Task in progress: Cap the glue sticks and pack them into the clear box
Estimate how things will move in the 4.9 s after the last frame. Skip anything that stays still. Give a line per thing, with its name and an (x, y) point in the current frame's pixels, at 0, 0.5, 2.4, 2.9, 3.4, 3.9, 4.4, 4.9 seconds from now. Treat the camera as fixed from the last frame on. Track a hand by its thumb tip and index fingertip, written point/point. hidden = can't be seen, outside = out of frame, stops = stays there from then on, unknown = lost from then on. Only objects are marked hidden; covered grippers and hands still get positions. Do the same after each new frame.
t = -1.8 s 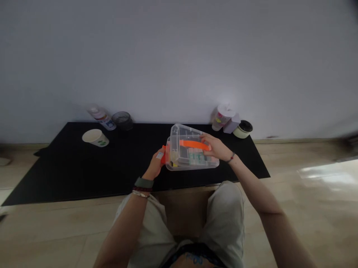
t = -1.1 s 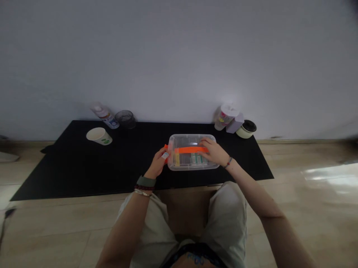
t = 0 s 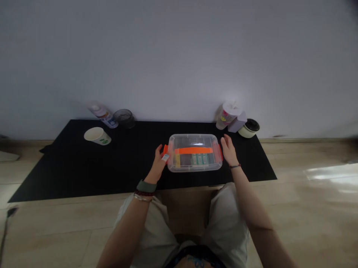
clear plastic box with orange latches: (194, 154) (193, 150) (193, 152) (193, 152) (193, 152) (192, 149) (207, 169) (228, 215)
clear lid with orange handle: (194, 150) (193, 146) (194, 142) (194, 142) (194, 142) (192, 140) (208, 168) (229, 215)
white drawer: hidden hidden (218, 184) (225, 200) (222, 215) (219, 228) (227, 227) (224, 230)
left hand: (170, 151)/(164, 145) (173, 150)/(169, 139) (167, 173)/(168, 169) (183, 193)/(187, 188) (193, 226)/(198, 217) (192, 240)/(198, 230) (193, 241)/(198, 230) (193, 242)/(197, 233)
right hand: (220, 139)/(219, 135) (214, 143)/(214, 135) (206, 179)/(204, 181) unknown

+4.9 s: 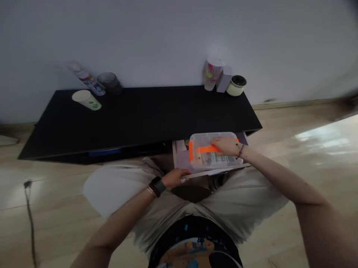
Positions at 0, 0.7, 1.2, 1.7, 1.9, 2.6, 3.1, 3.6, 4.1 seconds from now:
clear plastic box with orange latches: (214, 153) (196, 160) (195, 159) (192, 146) (192, 146) hidden hidden hidden hidden
clear lid with orange handle: (214, 149) (196, 158) (195, 157) (192, 143) (192, 143) hidden hidden hidden hidden
white drawer: (214, 171) (217, 171) (215, 171) (213, 158) (212, 151) (214, 140) (214, 140) (209, 140) (209, 140)
left hand: (188, 180)/(191, 176) (182, 182)/(185, 178) (183, 179)/(188, 167) (181, 162)/(182, 143) (180, 155)/(181, 137) (177, 143)/(180, 133) (176, 143)/(180, 133) (174, 132)/(176, 125) (151, 106)/(149, 92)
right hand: (216, 154)/(211, 147) (199, 161)/(193, 157) (196, 161)/(193, 156) (199, 162)/(191, 145) (197, 154)/(191, 138) (195, 141)/(191, 134) (196, 140)/(191, 134) (197, 133)/(195, 130) (202, 103)/(202, 88)

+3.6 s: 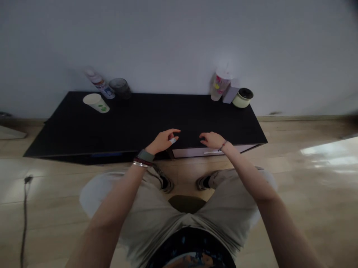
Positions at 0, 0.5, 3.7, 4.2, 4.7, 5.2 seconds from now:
clear plastic box with orange latches: hidden hidden (198, 168) (211, 161) (209, 122) (181, 115)
clear lid with orange handle: hidden hidden (199, 167) (211, 156) (208, 116) (180, 108)
white drawer: (213, 152) (213, 152) (217, 182) (216, 182) (212, 155) (204, 144)
left hand: (178, 141)/(181, 134) (158, 114)/(157, 101) (175, 187)/(179, 171) (177, 181)/(174, 161) (171, 151)/(173, 134) (150, 107)/(154, 108)
right hand: (200, 143)/(199, 140) (209, 116)/(209, 100) (188, 162)/(188, 158) (213, 160)/(213, 154) (210, 121)/(209, 115) (185, 113)/(181, 109)

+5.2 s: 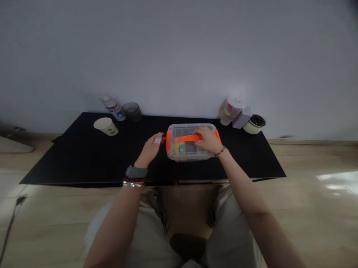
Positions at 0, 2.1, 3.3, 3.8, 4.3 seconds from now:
clear plastic box with orange latches: (193, 144) (171, 134) (164, 133) stops
clear lid with orange handle: (193, 138) (230, 139) (229, 143) stops
green and white glue stick: hidden (184, 131) (181, 121) (197, 155) (192, 168)
white glue stick cap: hidden (183, 127) (177, 113) (201, 149) hidden
left hand: (161, 135)/(165, 134) (149, 138)/(143, 134) (173, 144)/(175, 139) (201, 157)/(201, 156) (200, 157)/(200, 171)
right hand: (196, 141)/(193, 136) (230, 137)/(236, 140) (177, 122)/(178, 112) (194, 144)/(195, 146) unknown

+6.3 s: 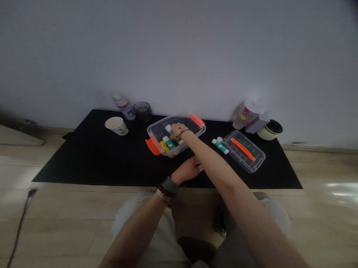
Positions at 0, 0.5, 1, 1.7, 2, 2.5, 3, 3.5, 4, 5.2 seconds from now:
green and white glue stick: (172, 134) (209, 158) (208, 184) (202, 154) (207, 153) stops
green and white glue stick: (169, 143) (169, 143) (169, 143) (169, 143) (169, 143) (169, 143) (182, 126) (211, 168) (207, 170) (195, 147)
white glue stick cap: (168, 128) (215, 152) (270, 135) (211, 146) stops
white glue stick cap: (166, 138) (166, 138) (166, 138) (166, 138) (166, 138) (166, 138) (181, 116) (217, 158) hidden (209, 142)
left hand: (204, 167)/(208, 159) (213, 159)/(210, 157) (214, 169)/(212, 190) (205, 160)/(201, 157) (205, 164)/(203, 158) (203, 172)/(201, 171) (198, 162)/(195, 155) (218, 165)/(213, 176) (209, 166)/(206, 179) (200, 153)/(197, 146)
right hand: (172, 139)/(174, 131) (209, 154)/(211, 152) (247, 133)/(241, 137) (204, 151)/(207, 153) (203, 153)/(208, 151) (168, 134)/(170, 131) (180, 125)/(181, 111) (213, 154)/(217, 157) unknown

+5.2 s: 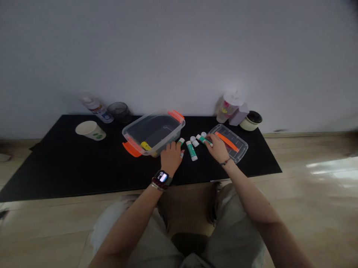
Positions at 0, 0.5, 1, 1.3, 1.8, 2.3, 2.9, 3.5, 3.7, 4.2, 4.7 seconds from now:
yellow glue stick: (146, 147) (145, 146) (160, 122) (192, 154) (201, 165) (191, 168) (196, 163) (210, 152) (210, 153) stops
yellow glue stick cap: (144, 144) (143, 144) (161, 113) (197, 145) (207, 156) (212, 147) (200, 160) (210, 164) (203, 152) (199, 150) (199, 150)
left hand: (183, 151)/(180, 144) (188, 168)/(189, 168) (181, 158)/(179, 153) (192, 154)/(195, 156) (203, 160)/(204, 172) (194, 166)/(193, 174) (201, 175)/(199, 168) (205, 171)/(205, 161) (198, 166)/(199, 158) (192, 163)/(179, 169) (161, 124)/(168, 149)
right hand: (206, 142)/(205, 138) (133, 140)/(139, 137) (157, 122)/(158, 112) (191, 144)/(196, 147) (201, 152)/(201, 148) (211, 148)/(214, 145) (192, 165)/(198, 165) (207, 168)/(208, 160) (202, 156)/(202, 148) (206, 172)/(214, 181) (239, 128)/(228, 149)

